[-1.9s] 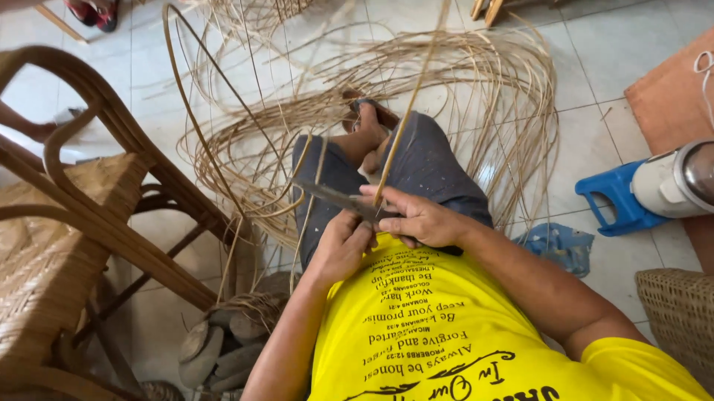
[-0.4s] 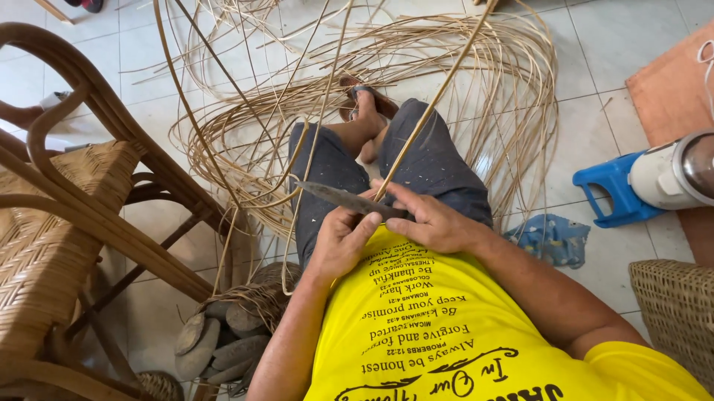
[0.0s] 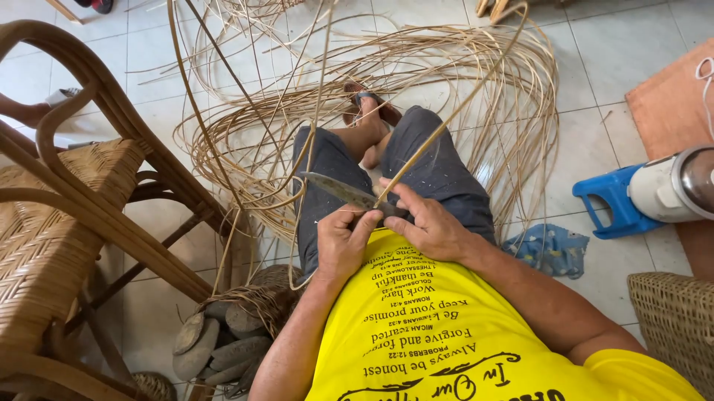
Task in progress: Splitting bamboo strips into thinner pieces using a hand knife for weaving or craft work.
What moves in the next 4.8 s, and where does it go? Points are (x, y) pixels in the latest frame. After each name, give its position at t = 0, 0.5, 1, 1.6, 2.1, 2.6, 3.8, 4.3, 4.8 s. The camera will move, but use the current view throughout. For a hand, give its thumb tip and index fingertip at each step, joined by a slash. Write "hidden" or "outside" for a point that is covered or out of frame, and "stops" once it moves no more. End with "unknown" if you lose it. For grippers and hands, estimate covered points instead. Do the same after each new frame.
black-handled knife: (368, 202) (471, 164) (398, 159) (405, 173) (410, 150) (524, 107) (460, 130) (449, 142) (437, 135)
long bamboo strip: (426, 145) (382, 158) (402, 129) (415, 134) (419, 113) (409, 127) (427, 148) (411, 153) (413, 144)
left hand: (375, 210)/(374, 219) (345, 225)/(354, 223) (366, 223)/(372, 197) (334, 142)/(305, 121) (383, 208)/(391, 204) (363, 217)/(371, 213) (353, 245)/(352, 232) (293, 216)/(276, 208) (356, 203)/(369, 193)
right hand: (390, 220)/(385, 172) (460, 160)/(463, 145) (384, 182)/(382, 165) (390, 187)/(383, 174) (395, 168)/(389, 174) (511, 96)/(501, 119) (465, 126)/(443, 111) (451, 138)/(435, 123) (441, 131)/(425, 119)

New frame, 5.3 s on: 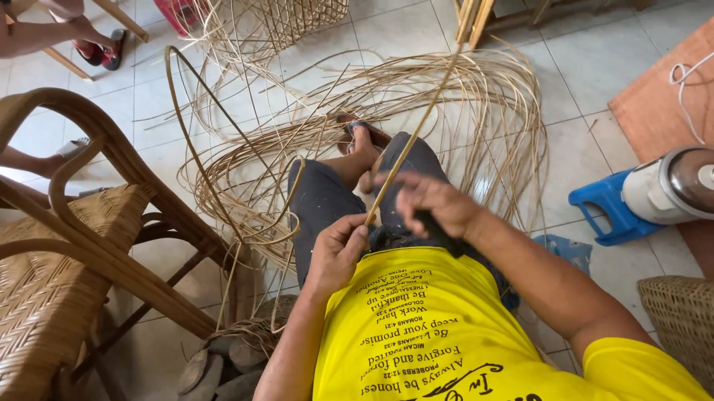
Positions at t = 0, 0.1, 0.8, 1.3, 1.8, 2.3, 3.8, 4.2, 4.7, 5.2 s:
black-handled knife: (406, 200) (421, 164) (421, 191) (403, 235) (394, 207) (454, 132) (422, 170) (419, 189) (401, 207) (417, 206)
long bamboo strip: (402, 158) (401, 167) (398, 167) (393, 163) (401, 165) (400, 171) (403, 182) (407, 182) (407, 173) (407, 174)
left hand: (364, 229)/(376, 220) (366, 233)/(378, 224) (364, 232)/(372, 225) (366, 236)/(373, 232) (368, 235)/(373, 229) (362, 240)/(367, 235) (365, 251)/(369, 248) (365, 254)/(369, 250) (373, 240)/(379, 238) (372, 239)/(381, 243)
right hand: (406, 191)/(387, 175) (416, 170)/(402, 150) (407, 186)/(387, 163) (391, 219)/(370, 200) (373, 223)/(373, 216) (431, 145)/(425, 160) (402, 183)/(408, 200) (400, 197)/(405, 206) (386, 209)/(381, 218) (407, 199)/(384, 189)

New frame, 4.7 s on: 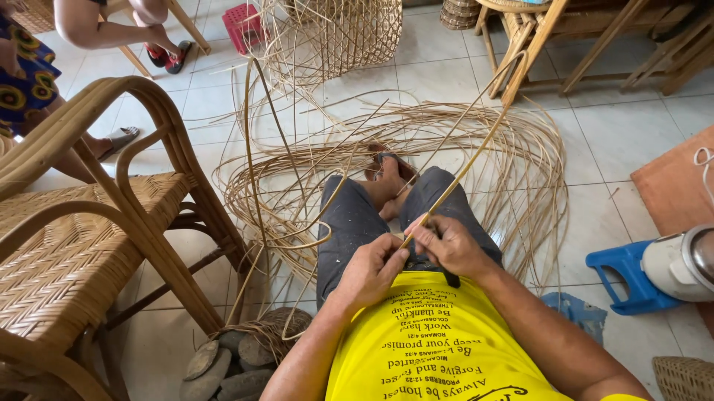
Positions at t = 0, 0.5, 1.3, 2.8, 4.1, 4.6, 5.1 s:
black-handled knife: (431, 228) (448, 229) (472, 187) (459, 201) (485, 211) (442, 234) (476, 198)
long bamboo strip: (443, 197) (444, 198) (442, 208) (425, 194) (405, 183) (431, 198) (442, 208)
left hand: (402, 254)/(408, 253) (401, 253)/(408, 258) (397, 259)/(408, 255) (392, 249)/(387, 230) (376, 245)/(381, 235) (389, 259)/(397, 253) (397, 269)/(400, 260)
right hand: (416, 227)/(410, 236) (440, 221)/(418, 209) (477, 183)/(453, 177) (442, 219)/(440, 222) (485, 201)/(474, 175) (437, 218)/(418, 207) (452, 187)/(449, 195)

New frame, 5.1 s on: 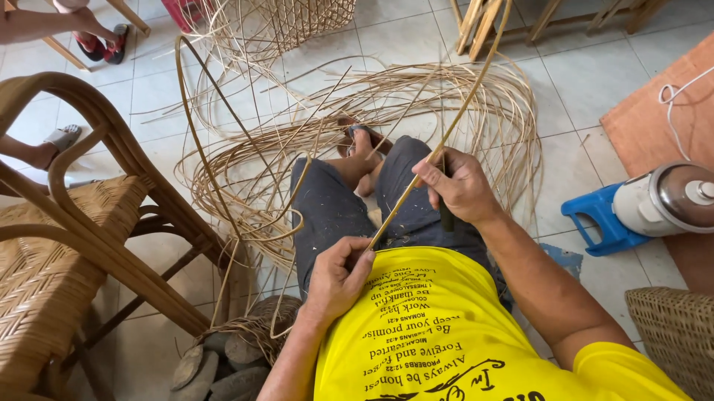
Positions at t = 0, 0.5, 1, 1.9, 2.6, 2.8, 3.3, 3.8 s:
black-handled knife: (444, 173) (439, 188) (577, 177) (489, 206) (484, 202) (437, 232) (406, 247) (428, 224)
long bamboo strip: (411, 187) (427, 167) (349, 162) (309, 135) (404, 147) (429, 161) (414, 171) (411, 195)
left hand: (372, 256)/(375, 246) (375, 209)/(383, 208) (295, 215)/(297, 213) (305, 189)/(309, 180) (380, 205)/(385, 202) (391, 217)/(395, 213) (380, 243)/(388, 242) (371, 256)/(381, 259)
right hand: (419, 164)/(417, 172) (417, 192)/(424, 204) (561, 164)/(560, 168) (486, 195)/(476, 184) (489, 199)/(458, 183) (440, 221)/(416, 194) (411, 230)/(388, 216) (429, 206)/(404, 194)

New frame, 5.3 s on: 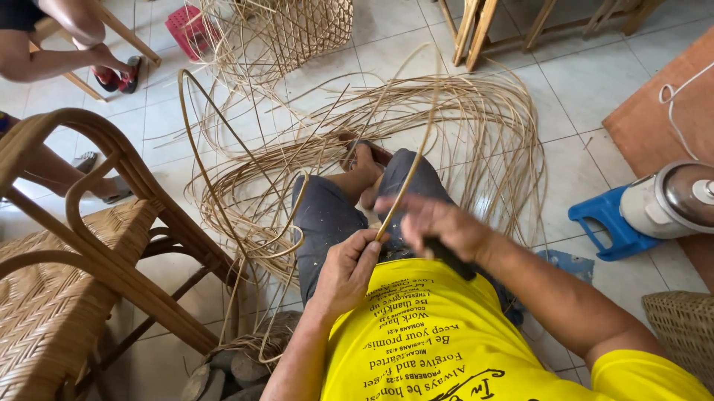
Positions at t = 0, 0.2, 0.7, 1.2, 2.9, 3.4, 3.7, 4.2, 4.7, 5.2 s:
black-handled knife: (417, 232) (450, 173) (439, 228) (506, 149) (617, 134) (477, 155) (448, 154) (420, 219) (379, 235) (373, 235)
long bamboo strip: (406, 184) (424, 191) (425, 187) (432, 196) (566, 67) (441, 141) (423, 147) (407, 180) (411, 193) (404, 189)
left hand: (377, 248)/(392, 243) (382, 249)/(398, 239) (385, 249)/(394, 235) (356, 282)/(359, 274) unknown
right hand: (412, 220)/(386, 206) (451, 176)/(425, 150) (434, 215)/(407, 192) (514, 148)/(492, 126) (636, 127)/(618, 103) (482, 143)/(470, 127) (456, 144)/(432, 132) (415, 202)/(394, 187) (399, 245)/(380, 222) (388, 250)/(368, 221)

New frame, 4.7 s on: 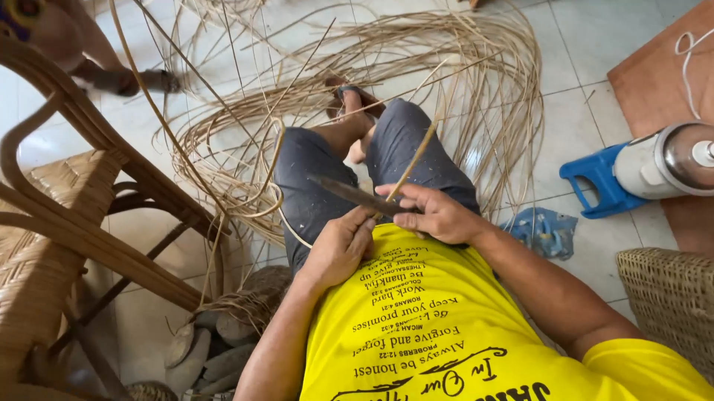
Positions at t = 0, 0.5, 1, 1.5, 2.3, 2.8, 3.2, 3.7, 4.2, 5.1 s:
black-handled knife: (377, 204) (371, 204) (360, 202) (367, 202) (371, 216) (363, 214) (345, 213) (349, 211) (347, 215) (412, 202)
long bamboo strip: (415, 159) (407, 154) (396, 156) (397, 156) (405, 164) (384, 152) (386, 157) (386, 158) (388, 164) (389, 172)
left hand: (370, 225)/(384, 219) (372, 214)/(378, 228) (367, 210)/(362, 231) (353, 222)/(359, 224) (361, 227)/(359, 239) (347, 216)/(352, 218) (349, 216)/(361, 209) (355, 219)/(359, 222) (348, 220)/(351, 224) (352, 228)/(354, 228)
right hand: (398, 216)/(379, 189) (386, 220)/(366, 188) (373, 216)/(362, 194) (382, 214)/(385, 211) (380, 232)/(384, 224) (375, 225)/(366, 211) (371, 231)/(357, 209) (369, 227)/(362, 206) (378, 226)/(353, 200) (403, 195)/(380, 176)

